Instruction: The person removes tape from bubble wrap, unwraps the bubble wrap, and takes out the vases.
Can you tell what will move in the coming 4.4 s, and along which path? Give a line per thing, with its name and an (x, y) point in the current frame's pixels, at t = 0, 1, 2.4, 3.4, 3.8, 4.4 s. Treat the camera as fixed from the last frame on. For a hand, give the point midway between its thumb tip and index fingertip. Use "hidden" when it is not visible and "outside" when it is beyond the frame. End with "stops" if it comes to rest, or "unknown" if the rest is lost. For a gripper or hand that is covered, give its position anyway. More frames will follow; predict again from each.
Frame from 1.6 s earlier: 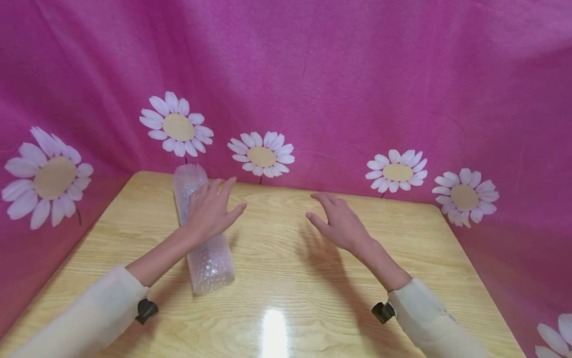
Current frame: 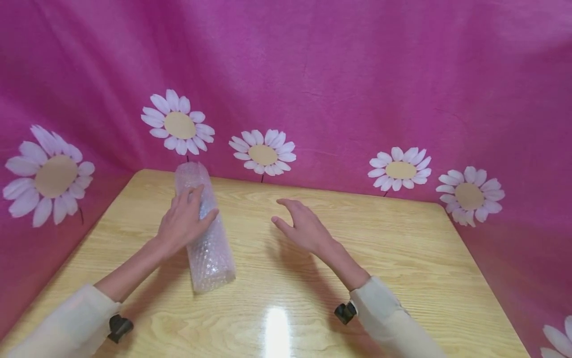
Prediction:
left hand: (215, 197) (204, 201) (200, 206) (203, 208) stops
right hand: (279, 208) (255, 213) (220, 211) stops

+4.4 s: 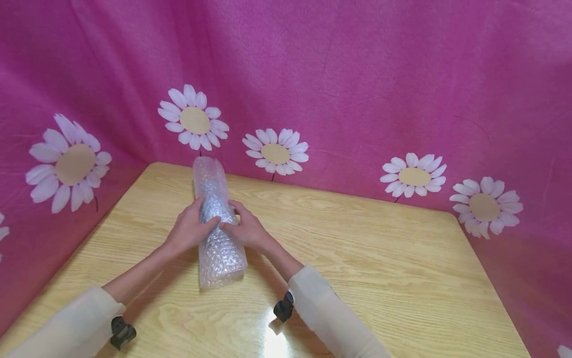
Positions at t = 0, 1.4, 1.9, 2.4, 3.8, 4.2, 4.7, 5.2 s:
bubble-wrapped vase: (218, 224) (241, 223) (246, 225) (254, 227) (279, 234) (286, 237) (293, 239) (299, 241)
left hand: (217, 205) (240, 204) (246, 205) (254, 206) (280, 213) (287, 216) (294, 219) (300, 220)
right hand: (232, 210) (253, 210) (259, 211) (266, 212) (290, 221) (297, 224) (304, 227) (310, 230)

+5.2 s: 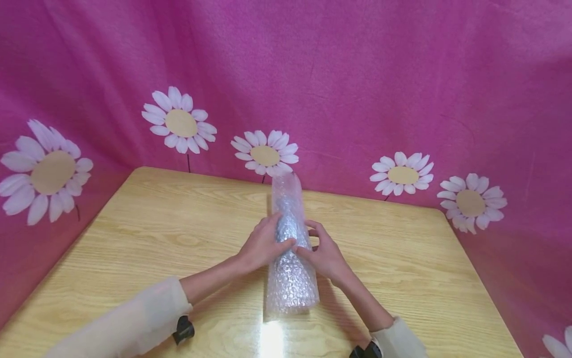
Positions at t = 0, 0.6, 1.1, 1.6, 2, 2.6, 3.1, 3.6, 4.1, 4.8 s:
left hand: (291, 222) (297, 224) (299, 226) (299, 227) (298, 228) (299, 229) (302, 231) (303, 236) stops
right hand: (302, 231) (307, 233) (309, 236) (309, 237) (309, 237) (308, 236) (308, 236) (307, 236) (308, 236) (306, 244)

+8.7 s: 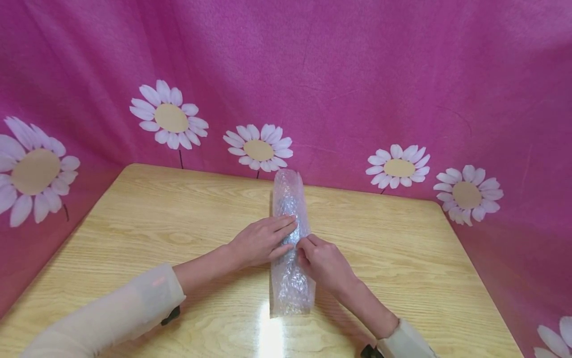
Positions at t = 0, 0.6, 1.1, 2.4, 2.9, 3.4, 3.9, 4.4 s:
right hand: (304, 248) (303, 249) (303, 249) (311, 242) (320, 238) (324, 238) (327, 242) (328, 235)

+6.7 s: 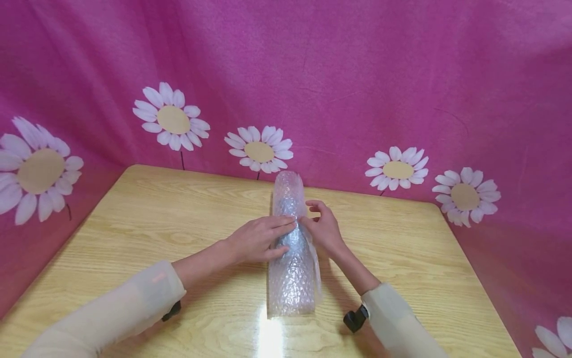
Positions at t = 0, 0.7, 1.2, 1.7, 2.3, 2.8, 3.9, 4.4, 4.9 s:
right hand: (305, 209) (305, 200) (302, 197) (301, 197) (303, 195) (301, 196) (306, 193) (309, 195) (319, 200)

